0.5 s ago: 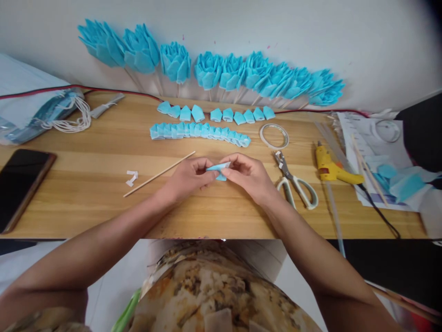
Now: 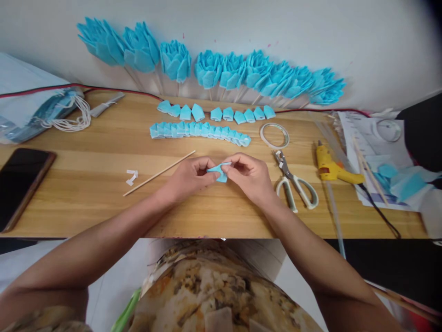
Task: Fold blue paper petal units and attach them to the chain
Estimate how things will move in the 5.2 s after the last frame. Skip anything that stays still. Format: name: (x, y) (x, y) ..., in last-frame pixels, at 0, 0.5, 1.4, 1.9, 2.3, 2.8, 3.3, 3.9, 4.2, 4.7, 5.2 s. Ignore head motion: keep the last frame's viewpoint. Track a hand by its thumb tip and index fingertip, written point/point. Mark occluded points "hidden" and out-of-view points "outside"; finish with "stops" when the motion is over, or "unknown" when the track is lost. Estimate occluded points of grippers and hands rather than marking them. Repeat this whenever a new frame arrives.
left hand: (224, 176)/(213, 178) (224, 176)/(213, 179) (223, 170)/(213, 175) (220, 169)/(212, 172) (221, 167)/(213, 171) (221, 168)/(212, 173) (219, 163)/(215, 171) (215, 154)/(215, 164) (225, 168)/(215, 173) (219, 169)/(212, 172) (217, 169)/(209, 171)
right hand: (222, 167)/(221, 167) (223, 171)/(221, 149) (232, 173)/(222, 151) (237, 165)/(233, 140) (223, 168)/(224, 172) (226, 168)/(226, 175) (225, 171)/(231, 176) (224, 171)/(230, 176) (224, 169)/(229, 176) (222, 169)/(223, 175) (299, 165)/(294, 161)

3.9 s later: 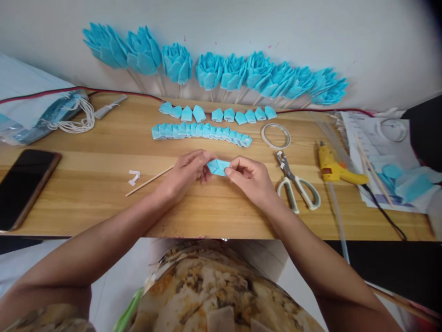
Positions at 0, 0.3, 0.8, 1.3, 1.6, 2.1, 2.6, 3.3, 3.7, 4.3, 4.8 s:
small white tape piece: hidden hidden hidden hidden hidden (286, 164) (242, 170) (224, 173) (220, 174) (220, 173) (220, 170)
left hand: (216, 154)/(215, 164) (226, 169)/(216, 173) (220, 169)/(213, 173) (218, 169)/(210, 171) (219, 169)/(211, 172) (221, 171)/(213, 175) (225, 175)/(216, 182) (226, 177)/(219, 181) (223, 173)/(218, 179) (220, 173)/(215, 180) (220, 167)/(215, 176)
right hand: (225, 171)/(230, 176) (224, 170)/(230, 176) (222, 169)/(224, 175) (300, 166)/(295, 161) (287, 170)/(282, 169) (292, 167)/(287, 167) (252, 176)/(243, 178) (233, 177)/(224, 179) (230, 177)/(221, 179) (233, 173)/(223, 166) (228, 164)/(218, 147)

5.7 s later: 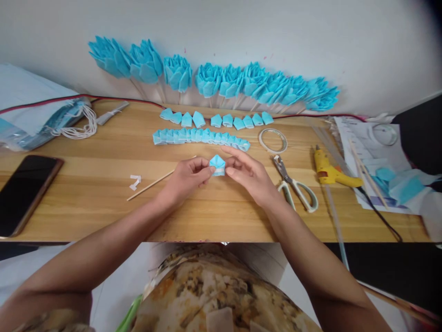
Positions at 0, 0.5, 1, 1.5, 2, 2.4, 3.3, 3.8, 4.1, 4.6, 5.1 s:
blue folded paper petal: (217, 165) (218, 166) (221, 169) (218, 169) (220, 171) (219, 172) (220, 172) (219, 172) (219, 172) (219, 172) (223, 175)
small white tape piece: (219, 171) (220, 172) (223, 174) (219, 175) (221, 177) (222, 177) (221, 178) (221, 178) (221, 178) (221, 178) (224, 180)
small white tape piece: hidden hidden hidden hidden hidden hidden (275, 159) (275, 159) (276, 158) (277, 159) (263, 161)
left hand: (218, 169)/(208, 176) (220, 171)/(210, 178) (225, 174)/(217, 179) (219, 174)/(211, 181) (222, 176)/(212, 184) (221, 177)/(212, 185) (221, 176)/(211, 185) (220, 177)/(211, 185) (219, 177)/(211, 185) (220, 176)/(211, 184) (222, 178)/(216, 186)
right hand: (226, 170)/(220, 149) (224, 172)/(217, 152) (225, 168)/(220, 151) (282, 149)/(272, 139) (291, 162)/(282, 161) (289, 161)/(280, 159) (283, 156)/(273, 155) (281, 156)/(275, 158) (283, 156)/(275, 156) (284, 155)/(277, 155) (274, 159)/(267, 160)

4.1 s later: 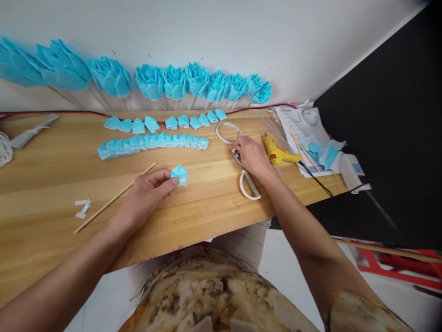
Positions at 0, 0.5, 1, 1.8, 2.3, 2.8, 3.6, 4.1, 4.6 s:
small white tape piece: (234, 150) (236, 150) (215, 156) (186, 174) (181, 174) (180, 170) (179, 171) (181, 173) (178, 169)
left hand: (180, 180)/(173, 190) (180, 179)/(174, 189) (182, 181)/(179, 189) (182, 181)/(179, 189) (181, 179)/(180, 187) (179, 175)/(178, 183) (180, 176)/(174, 182) (180, 177)/(175, 182) (178, 174)/(173, 178)
right hand: (239, 147)/(234, 149) (240, 146)/(235, 147) (224, 152)/(219, 154) (194, 173)/(188, 179) (189, 177)/(180, 179) (191, 170)/(185, 154) (181, 176)/(173, 157) (186, 168)/(178, 156) (186, 166)/(183, 166)

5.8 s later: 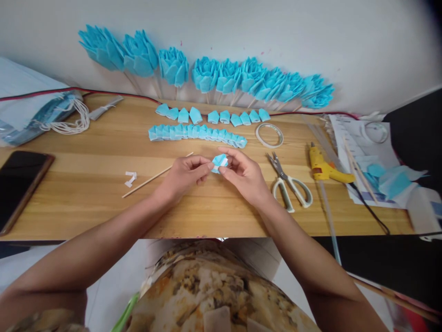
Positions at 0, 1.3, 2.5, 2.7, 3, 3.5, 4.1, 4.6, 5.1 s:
blue folded paper petal: (220, 163) (215, 166) (209, 166) (209, 167) (214, 176) stops
small white tape piece: (224, 162) (219, 163) (211, 162) hidden hidden hidden hidden hidden hidden
left hand: (217, 165)/(211, 173) (219, 162)/(212, 167) (216, 161)/(209, 165) (216, 162)/(211, 165) (219, 168)/(214, 164) (224, 173)/(210, 175) (214, 169)/(205, 173) (218, 169)/(211, 175) (217, 171)/(213, 178)
right hand: (218, 168)/(216, 150) (218, 168)/(221, 171) (226, 158)/(221, 170) (226, 156)/(223, 173) (222, 160)/(224, 178) (216, 169)/(216, 184) (254, 147)/(243, 167) (287, 161)/(279, 158) (281, 159)/(276, 161)

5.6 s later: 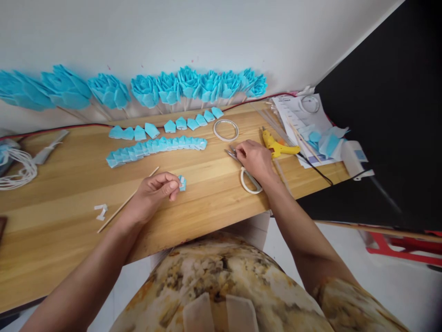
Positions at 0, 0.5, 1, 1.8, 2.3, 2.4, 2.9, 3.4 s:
white-handled scissors: (247, 171) (247, 171) (249, 172) (236, 195) (230, 192) (230, 191) stops
left hand: (178, 182)/(179, 187) (178, 179)/(179, 186) (172, 176)/(175, 187) (202, 184)/(200, 185) (196, 182)/(196, 185) (194, 181)/(196, 184) (194, 178)/(194, 180) (199, 180)/(191, 190)
right hand: (239, 150)/(238, 154) (247, 154)/(245, 153) (251, 178)/(249, 164) (239, 196)/(227, 183) (236, 191)/(225, 182) (236, 189)/(226, 181) stops

